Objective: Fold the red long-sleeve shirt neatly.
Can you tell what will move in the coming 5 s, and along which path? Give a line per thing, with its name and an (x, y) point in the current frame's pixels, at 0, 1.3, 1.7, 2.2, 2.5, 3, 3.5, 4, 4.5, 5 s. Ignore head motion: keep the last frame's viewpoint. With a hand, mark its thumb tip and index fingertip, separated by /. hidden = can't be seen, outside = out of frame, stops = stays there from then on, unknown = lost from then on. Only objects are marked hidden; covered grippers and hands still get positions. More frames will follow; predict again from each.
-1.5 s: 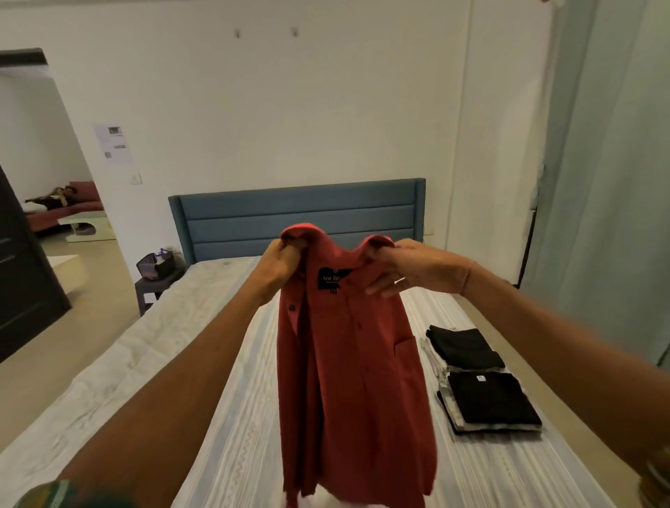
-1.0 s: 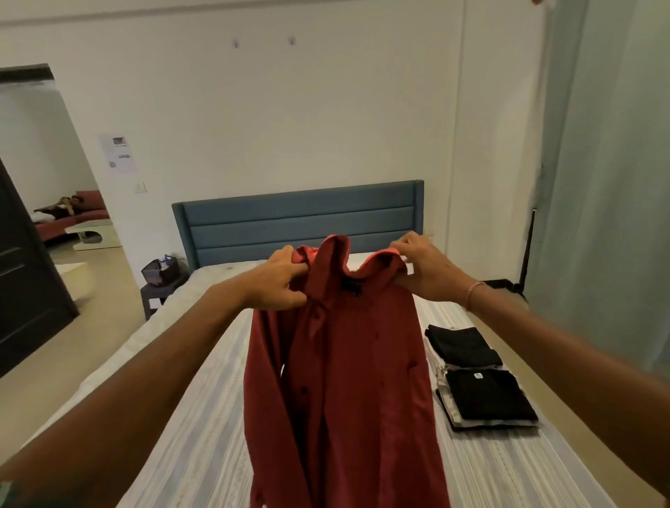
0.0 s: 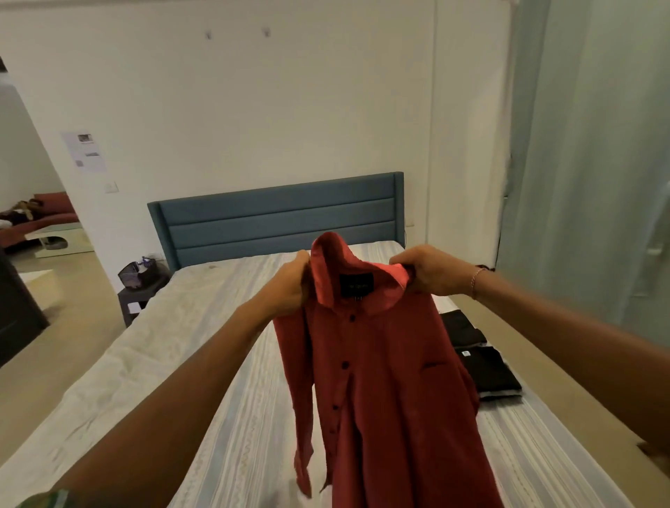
red long-sleeve shirt: (387, 403) (333, 393) (331, 378) (340, 385) (342, 372) (354, 397) (352, 409) stops
left hand: (312, 281)/(312, 272) (307, 282)/(277, 267) (309, 273)/(271, 280) (326, 303)/(300, 306) (334, 310)/(313, 320) (336, 352)/(325, 348) (341, 456)/(324, 447) (325, 445)/(323, 451) (315, 471)/(307, 461) (331, 475)/(331, 475)
right hand: (397, 286)/(394, 285) (355, 284)/(359, 277) (336, 271)/(360, 266) (340, 304)/(361, 295) (348, 312)/(361, 307) (360, 346)/(355, 328) (360, 456)/(371, 451) (372, 460)/(374, 459) (374, 462)/(376, 459) (378, 451)/(374, 453)

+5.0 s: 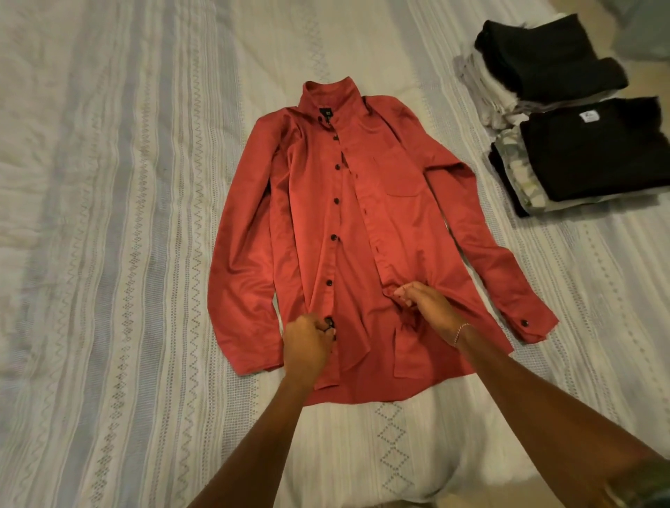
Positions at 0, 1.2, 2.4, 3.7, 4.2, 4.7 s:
red long-sleeve shirt: (354, 236) (360, 236) (357, 243) (358, 245) stops
left hand: (329, 331)/(330, 335) (380, 330)/(376, 334) (376, 331)/(375, 335) (376, 330)/(375, 339) (376, 334)/(376, 341) (382, 359)/(373, 355)
right hand: (402, 293)/(396, 298) (404, 343)/(407, 341) (387, 330)/(385, 346) (382, 343)/(383, 340) (386, 334)/(382, 341) (389, 378)/(387, 361)

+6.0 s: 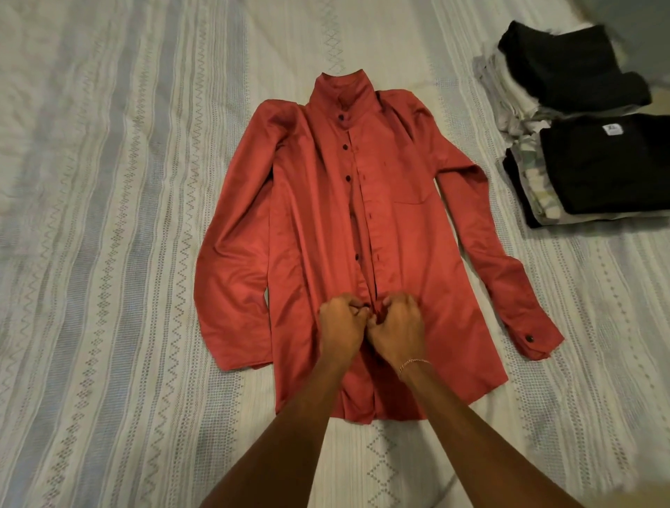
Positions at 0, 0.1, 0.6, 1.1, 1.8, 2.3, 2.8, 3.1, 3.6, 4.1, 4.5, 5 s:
left hand: (364, 311)/(363, 306) (368, 311)/(365, 307) (367, 298)/(370, 301) (369, 301)/(370, 303) (365, 301)/(369, 308) (363, 301)/(366, 308) (369, 308)/(367, 307) (370, 306)/(368, 307) (365, 297)/(368, 307) (359, 269)/(359, 279) (354, 265)/(359, 255) (356, 256)/(360, 257)
right hand: (372, 316)/(385, 309) (381, 313)/(388, 310) (382, 300)/(384, 303) (384, 301)/(376, 303) (366, 313)/(373, 310) (375, 303)/(371, 307) (377, 303)/(373, 308) (376, 304)/(373, 304) (369, 305)/(374, 309) (376, 277)/(382, 286) (364, 266)/(375, 261) (373, 259)/(374, 264)

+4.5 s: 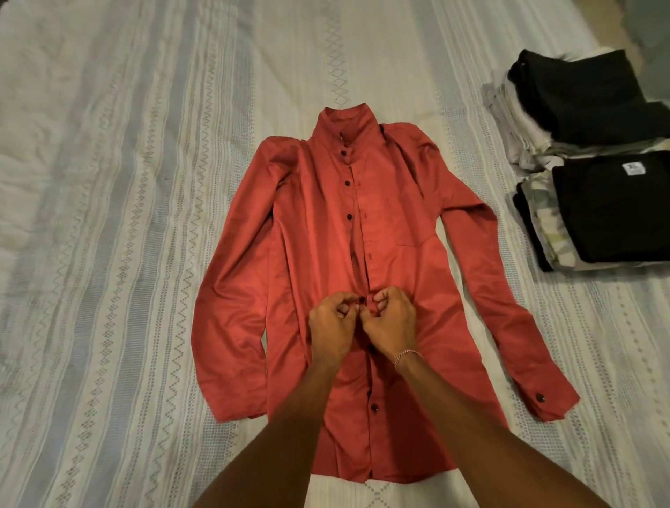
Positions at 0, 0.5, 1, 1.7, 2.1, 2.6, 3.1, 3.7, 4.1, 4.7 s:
red long-sleeve shirt: (361, 291) (359, 287) (360, 275) (362, 282) (361, 282) (359, 281) (363, 283) (363, 286) (362, 289) (359, 295)
left hand: (352, 309)/(357, 299) (355, 299)/(358, 301) (364, 288)/(370, 290) (366, 291)/(369, 296) (367, 292)/(371, 299) (362, 291)/(357, 304) (366, 299)/(368, 299) (368, 294)/(361, 315) (356, 263)/(354, 264) (340, 267)/(342, 271)
right hand: (362, 311)/(374, 306) (372, 303)/(373, 308) (370, 285)/(369, 289) (372, 296)/(370, 295) (368, 295)/(368, 297) (367, 298)/(367, 297) (372, 296)/(368, 296) (373, 295)/(382, 270) (364, 264)/(379, 258) (374, 265)/(377, 272)

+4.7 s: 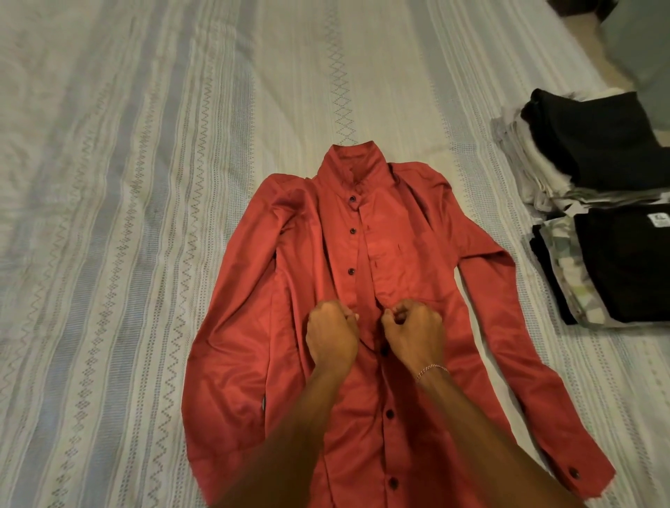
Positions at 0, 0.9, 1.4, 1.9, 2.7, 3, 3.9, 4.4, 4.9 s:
red long-sleeve shirt: (372, 346) (379, 342) (377, 342) (377, 343) (379, 345) (383, 353) stops
left hand: (351, 313)/(353, 317) (373, 295)/(376, 302) (377, 297)/(378, 303) (376, 298)/(377, 307) (379, 309)/(373, 309) (376, 318)/(364, 337) (371, 262)/(364, 267) (369, 267)/(368, 272) (370, 264)/(370, 269)
right hand: (388, 312)/(391, 320) (390, 298)/(379, 303) (377, 310)/(378, 305) (376, 315)/(380, 308) (386, 305)/(384, 297) (397, 295)/(394, 314) (381, 269)/(384, 269) (378, 272)/(378, 268) (383, 268)/(377, 269)

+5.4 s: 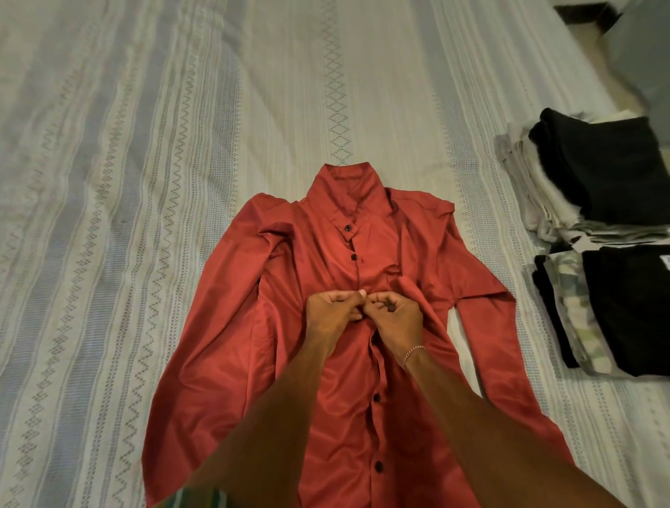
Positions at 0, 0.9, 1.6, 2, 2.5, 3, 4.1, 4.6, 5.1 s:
red long-sleeve shirt: (368, 388) (367, 388) (368, 387) (368, 387) (360, 450) outside outside outside outside
left hand: (365, 292)/(364, 297) (364, 296)/(363, 299) (360, 304)/(360, 304) (363, 297)/(356, 295) (350, 354)/(341, 367) (347, 393)/(351, 392) (358, 365)/(362, 369) (358, 358)/(361, 364) (355, 357)/(359, 368)
right hand: (361, 302)/(365, 302) (366, 303)/(365, 301) (369, 301)/(366, 299) (373, 298)/(369, 297) (364, 361)/(391, 328) (370, 411)/(377, 402) (371, 370)/(374, 374) (374, 366)/(368, 363) (356, 370)/(363, 368)

